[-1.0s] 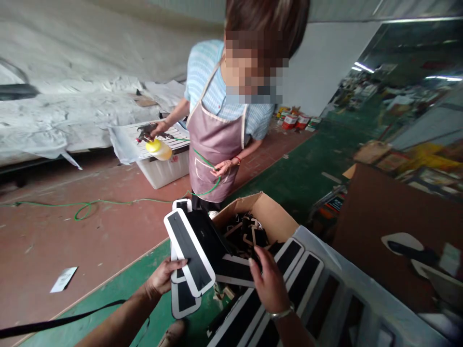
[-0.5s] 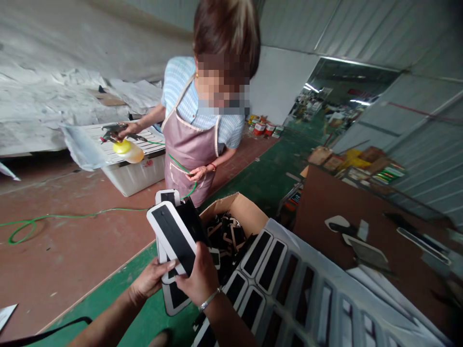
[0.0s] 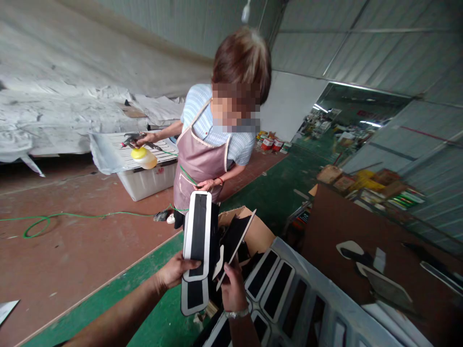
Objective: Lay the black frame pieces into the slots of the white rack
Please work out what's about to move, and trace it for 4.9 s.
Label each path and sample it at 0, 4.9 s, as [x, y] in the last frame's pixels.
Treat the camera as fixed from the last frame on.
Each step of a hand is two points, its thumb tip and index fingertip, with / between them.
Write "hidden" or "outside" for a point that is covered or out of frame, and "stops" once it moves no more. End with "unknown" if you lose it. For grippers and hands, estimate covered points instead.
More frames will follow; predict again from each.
black frame piece with white rim: [235, 246] outside
black frame piece with white rim: [198, 234] [236, 346]
left hand: [200, 265]/[202, 260] [222, 333]/[223, 346]
right hand: [228, 264]/[227, 251] [355, 333]/[353, 331]

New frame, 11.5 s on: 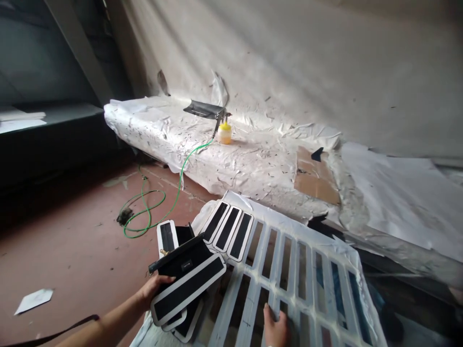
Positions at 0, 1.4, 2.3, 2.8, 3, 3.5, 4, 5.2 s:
white slotted rack: [271, 287] [262, 292] [269, 290] stops
black frame piece with white rim: [190, 289] hidden [182, 306] [171, 307] [169, 298] [201, 293] hidden [211, 297]
black frame piece with white rim: [168, 241] hidden [144, 241] [134, 258] [137, 251] [161, 247] [128, 244] [128, 256]
black frame piece with white rim: hidden hidden hidden hidden hidden [149, 312] [123, 296] [120, 308]
right hand: [267, 303]/[272, 311] [262, 305]/[270, 309] [203, 299]/[215, 287] [169, 298]/[178, 292] [181, 301]/[183, 299] [213, 304]/[215, 310] unknown

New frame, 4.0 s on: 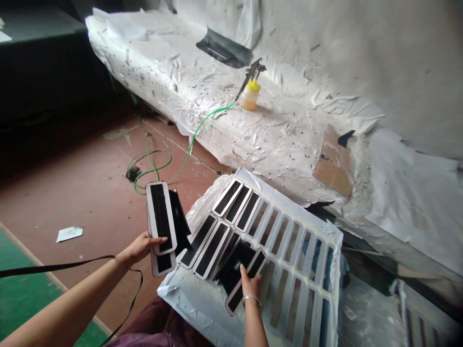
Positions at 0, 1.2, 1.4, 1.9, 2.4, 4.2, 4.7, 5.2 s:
black frame piece with white rim: hidden [226, 258] [226, 258] [225, 258] [231, 249] stops
black frame piece with white rim: [161, 217] [159, 224] [159, 225] [160, 224] [159, 225] hidden hidden [174, 215]
black frame piece with white rim: [164, 258] [161, 264] [160, 264] [162, 263] [161, 265] hidden hidden [175, 242]

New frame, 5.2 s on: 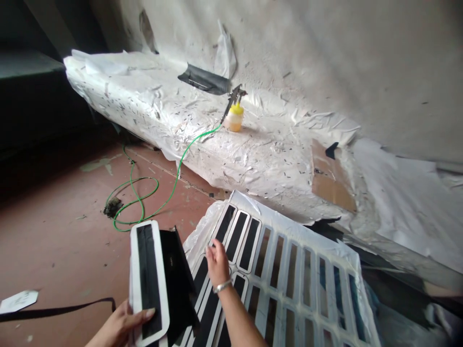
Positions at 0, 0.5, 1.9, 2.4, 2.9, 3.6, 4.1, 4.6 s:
black frame piece with white rim: [149, 280] [234, 337] [275, 341] [270, 333] [266, 323] [269, 346] [263, 345] [260, 340]
black frame piece with white rim: [148, 333] [208, 338] hidden outside outside outside outside outside
left hand: [160, 305]/[163, 301] [207, 302]/[219, 312] unknown
right hand: [209, 248]/[213, 238] [205, 343]/[229, 295] outside/[262, 346] [256, 345]/outside [252, 325]/[253, 325] [255, 329]/[258, 342] [254, 328]/[257, 340] unknown

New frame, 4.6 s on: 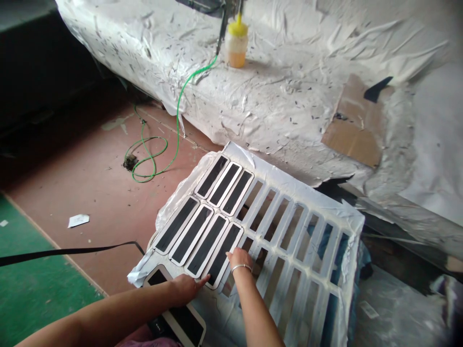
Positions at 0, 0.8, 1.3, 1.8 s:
black frame piece with white rim: [222, 254] [248, 239] stops
black frame piece with white rim: [177, 310] [218, 240] [260, 215] [255, 199]
left hand: [190, 295]/[209, 276] [223, 217]/[218, 228] [238, 207]/[239, 203] [243, 203]/[243, 207]

